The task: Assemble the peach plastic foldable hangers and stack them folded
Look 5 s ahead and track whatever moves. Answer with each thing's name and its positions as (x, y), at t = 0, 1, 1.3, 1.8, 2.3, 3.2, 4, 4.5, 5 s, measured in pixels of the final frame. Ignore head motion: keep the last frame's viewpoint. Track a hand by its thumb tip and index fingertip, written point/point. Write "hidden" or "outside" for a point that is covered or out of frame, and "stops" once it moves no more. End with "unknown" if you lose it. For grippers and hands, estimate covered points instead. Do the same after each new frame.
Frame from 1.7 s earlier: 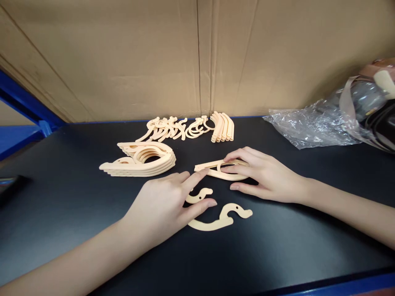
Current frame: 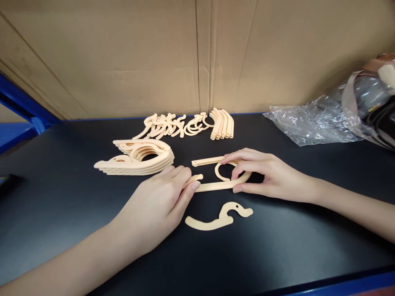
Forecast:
peach S-shaped hanger extension arm: (188, 182) (190, 193) (190, 193) (191, 194) (192, 195) (191, 194) (179, 183) (211, 178) (212, 182)
left hand: (197, 180)/(183, 197) (207, 198)/(181, 206) (207, 199)/(180, 204) (209, 199)/(181, 201) (207, 198)/(180, 203) (202, 193)/(185, 197) (199, 210)/(198, 220) (190, 189)/(212, 191) (193, 184)/(209, 180)
right hand: (235, 193)/(237, 188) (240, 196)/(244, 189) (241, 196)/(244, 188) (242, 196)/(245, 189) (242, 197)/(246, 191) (243, 194)/(246, 189) (244, 198)/(235, 180) (242, 196)/(232, 176) (241, 197)/(229, 172)

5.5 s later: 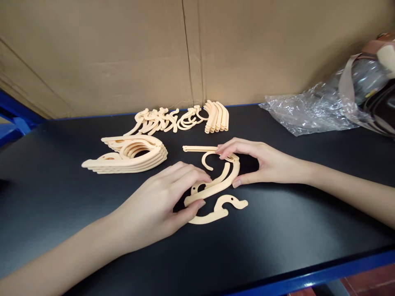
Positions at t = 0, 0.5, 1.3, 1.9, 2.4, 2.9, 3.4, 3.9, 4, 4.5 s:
peach foldable hanger body with hook: (221, 171) (213, 172) (191, 193) (190, 191) (186, 189) (188, 192) (184, 185) (184, 181) stops
peach S-shaped hanger extension arm: (211, 183) (203, 174) (192, 169) (200, 175) (200, 173) (200, 169) (194, 167) (187, 165) stops
peach S-shaped hanger extension arm: (217, 213) (217, 213) (217, 229) (247, 177) (234, 172) (247, 178) (237, 172) (232, 175) (233, 174) (240, 178)
left hand: (199, 197)/(210, 186) (187, 174)/(188, 174) (185, 173)/(183, 177) (186, 178)/(195, 176) (186, 174)/(192, 171) (196, 183)/(199, 179) (214, 212)/(209, 211) (209, 203)/(201, 207) (209, 202)/(204, 205) (207, 202)/(202, 209)
right hand: (234, 190)/(221, 163) (235, 167)/(226, 167) (230, 232)/(219, 208) (241, 163)/(244, 178) (228, 206)/(227, 199) (228, 177)/(232, 175) (229, 172)/(234, 172) (228, 176)/(231, 179) (229, 176)/(232, 181) (236, 180)/(240, 187)

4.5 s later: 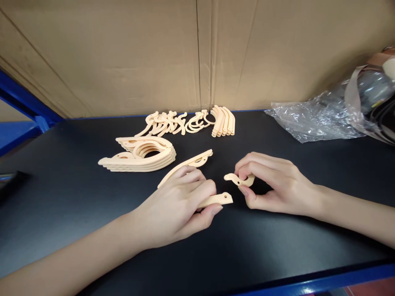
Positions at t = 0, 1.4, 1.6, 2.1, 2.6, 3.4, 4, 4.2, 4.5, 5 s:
peach foldable hanger body with hook: (194, 179) (202, 201) (202, 199) (203, 196) (203, 191) (199, 183) (197, 181) stops
peach S-shaped hanger extension arm: (196, 164) (211, 185) (212, 185) (211, 184) (209, 184) (212, 179) (211, 174) (211, 175) (211, 176) (212, 178)
peach S-shaped hanger extension arm: (247, 180) (247, 182) (247, 182) (247, 183) (248, 184) (245, 180) (241, 181) (241, 182) (240, 184) (239, 186)
left hand: (215, 202)/(210, 209) (238, 249)/(225, 232) (236, 244)/(226, 226) (232, 229)/(223, 222) (221, 215)/(212, 210) (216, 197)/(217, 191) (213, 193)/(212, 192) (214, 194)/(210, 194) (215, 193)/(211, 192) (215, 195)/(218, 184)
right hand: (243, 182)/(248, 189) (229, 187)/(226, 178) (229, 187)/(226, 179) (229, 186)/(226, 179) (230, 193)/(230, 180) (237, 184)/(239, 183) (235, 185)/(244, 192) (235, 188)/(242, 194) (235, 189)/(237, 190) (235, 192)/(237, 190)

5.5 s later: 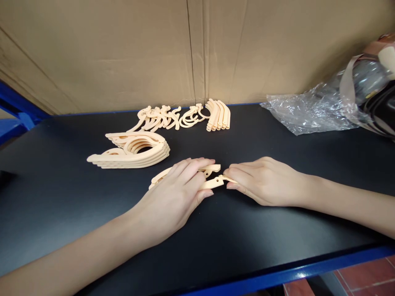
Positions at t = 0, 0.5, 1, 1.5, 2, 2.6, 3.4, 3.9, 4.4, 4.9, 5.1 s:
peach foldable hanger body with hook: (190, 179) (192, 178) (193, 180) (198, 182) (196, 188) (191, 194) (188, 207) (207, 193) (228, 198) (222, 192) (213, 175)
peach S-shaped hanger extension arm: (206, 173) (208, 174) (210, 176) (209, 174) (203, 160) (196, 158) (195, 159) (196, 176) (213, 191) (211, 179) (204, 166)
peach S-shaped hanger extension arm: (232, 180) (233, 182) (232, 185) (239, 188) (233, 179) (221, 192) (211, 239) (217, 189) (236, 185) (214, 201) (209, 184)
left hand: (209, 189)/(212, 181) (211, 189)/(214, 181) (211, 190)/(216, 177) (211, 194)/(208, 189) (202, 182)/(205, 176) (193, 165)/(198, 168) (190, 166)/(199, 167) (189, 174)/(211, 171) (199, 190)/(218, 173) (208, 209)/(218, 164) (203, 191)/(209, 156)
right hand: (228, 186)/(231, 184) (226, 186)/(231, 184) (226, 189)/(227, 178) (229, 194)/(237, 187) (240, 199)/(234, 198) (232, 227)/(229, 202) (245, 261)/(234, 252) (234, 165)/(226, 158) (231, 172)/(226, 165) (232, 165)/(223, 159) (228, 164)/(234, 168)

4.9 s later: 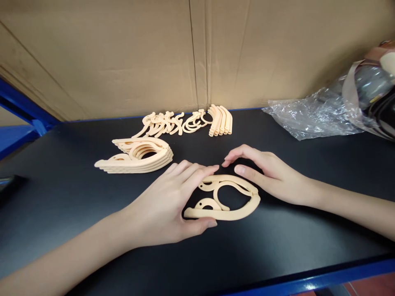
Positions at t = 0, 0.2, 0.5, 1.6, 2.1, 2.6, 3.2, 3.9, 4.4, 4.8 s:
peach foldable hanger body with hook: (225, 197) (216, 180) (214, 169) (152, 123) (141, 140) (134, 150) stops
peach S-shaped hanger extension arm: (214, 184) (207, 171) (203, 161) (136, 118) hidden hidden hidden hidden hidden hidden
peach S-shaped hanger extension arm: (217, 206) (212, 189) (205, 180) (143, 136) hidden hidden hidden hidden hidden hidden
left hand: (211, 215)/(221, 170) (206, 196)/(212, 162) (200, 185)/(205, 154) (137, 140)/(141, 102) unknown
right hand: (234, 171)/(225, 165) (231, 170)/(237, 173) (234, 167)/(240, 175) (243, 147)/(230, 160) (237, 154)/(230, 164) (235, 156)/(230, 167) (234, 158)/(230, 169) stops

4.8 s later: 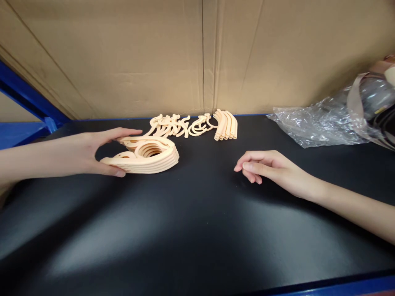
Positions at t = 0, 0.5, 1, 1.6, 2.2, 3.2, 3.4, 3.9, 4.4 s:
curved peach plastic hanger pieces: (171, 126) (171, 126) (171, 126) (171, 126) (171, 126) (170, 121) (175, 121) (180, 122) (182, 122)

